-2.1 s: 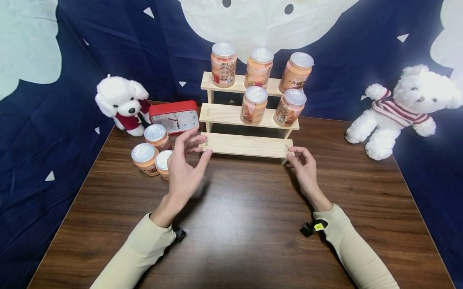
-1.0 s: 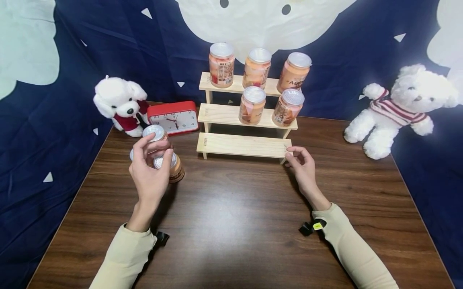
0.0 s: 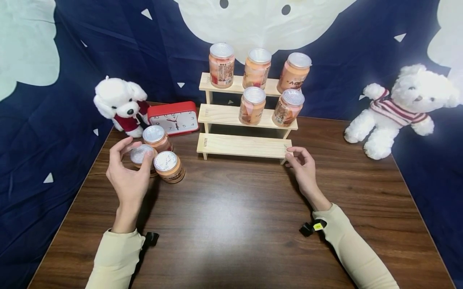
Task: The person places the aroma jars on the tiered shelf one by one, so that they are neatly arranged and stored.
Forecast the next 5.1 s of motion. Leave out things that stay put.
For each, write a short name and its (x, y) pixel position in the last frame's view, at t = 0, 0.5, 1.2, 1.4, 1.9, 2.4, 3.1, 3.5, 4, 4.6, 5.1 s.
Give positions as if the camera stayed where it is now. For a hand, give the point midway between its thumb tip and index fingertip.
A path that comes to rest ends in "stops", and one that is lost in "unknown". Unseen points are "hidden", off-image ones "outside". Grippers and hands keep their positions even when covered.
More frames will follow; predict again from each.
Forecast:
orange jar with silver lid: (145, 160) (145, 160) (145, 161) (146, 160) (146, 160) (146, 160) (141, 158) (134, 156) (127, 152) (129, 150) (139, 145)
left hand: (133, 145) (136, 148) (135, 154) (135, 155) (135, 156) (134, 156) (129, 156) (121, 152) (113, 147) (116, 143) (127, 137)

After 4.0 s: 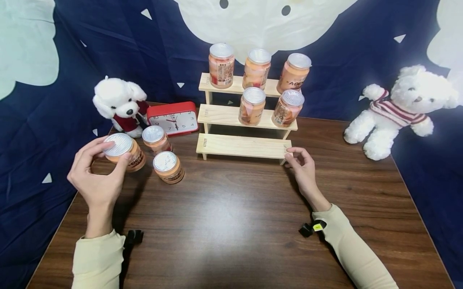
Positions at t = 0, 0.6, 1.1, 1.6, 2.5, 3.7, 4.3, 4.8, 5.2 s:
orange jar with silver lid: (126, 153) (129, 150) (138, 145) (160, 142) (194, 138) (213, 120) (213, 118) (214, 115) (215, 112)
left hand: (112, 147) (115, 143) (126, 138) (150, 135) (187, 132) (202, 109) (204, 108) (206, 105) (209, 104)

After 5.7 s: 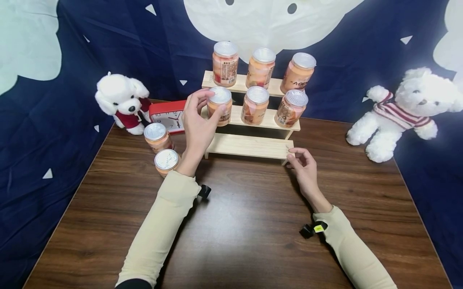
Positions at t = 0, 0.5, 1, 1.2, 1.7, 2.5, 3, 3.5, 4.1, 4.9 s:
left hand: (213, 99) (214, 95) (213, 94) (212, 94) (203, 102) (192, 121) (190, 131) (178, 139) (166, 146) (159, 157)

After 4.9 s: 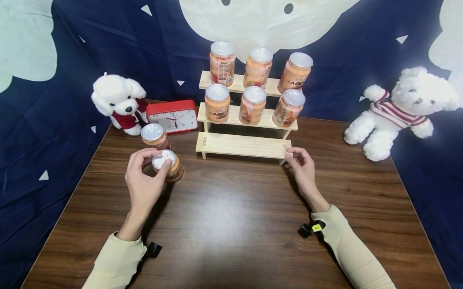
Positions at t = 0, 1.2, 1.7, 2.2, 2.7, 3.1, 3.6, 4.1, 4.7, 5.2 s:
orange jar with silver lid: (168, 166) (168, 166) (169, 166) (171, 165) (178, 163) (187, 160) (199, 160) (216, 154) (240, 149) (252, 148)
left hand: (157, 157) (161, 164) (161, 163) (164, 163) (170, 162) (180, 159) (194, 158) (213, 152) (238, 147) (251, 146)

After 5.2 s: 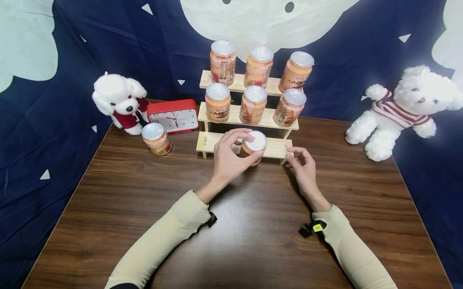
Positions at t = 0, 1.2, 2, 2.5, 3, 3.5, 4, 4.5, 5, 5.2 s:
orange jar with silver lid: (252, 148) (268, 141) stops
left hand: (252, 146) (267, 138) (262, 137) (240, 136) (217, 138) (187, 132) (160, 126) (151, 128) (149, 132) (149, 133)

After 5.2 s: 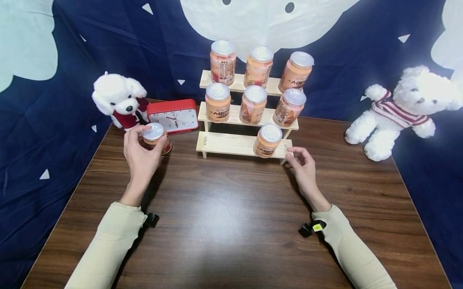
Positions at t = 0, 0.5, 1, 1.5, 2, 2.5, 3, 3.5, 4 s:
orange jar with silver lid: (157, 139) (157, 139) (162, 138) (175, 139) (192, 141) (211, 144) (223, 144) (231, 141) (233, 138)
left hand: (149, 133) (149, 133) (153, 131) (168, 132) (187, 136) (207, 140) (221, 139) (228, 136) (231, 133)

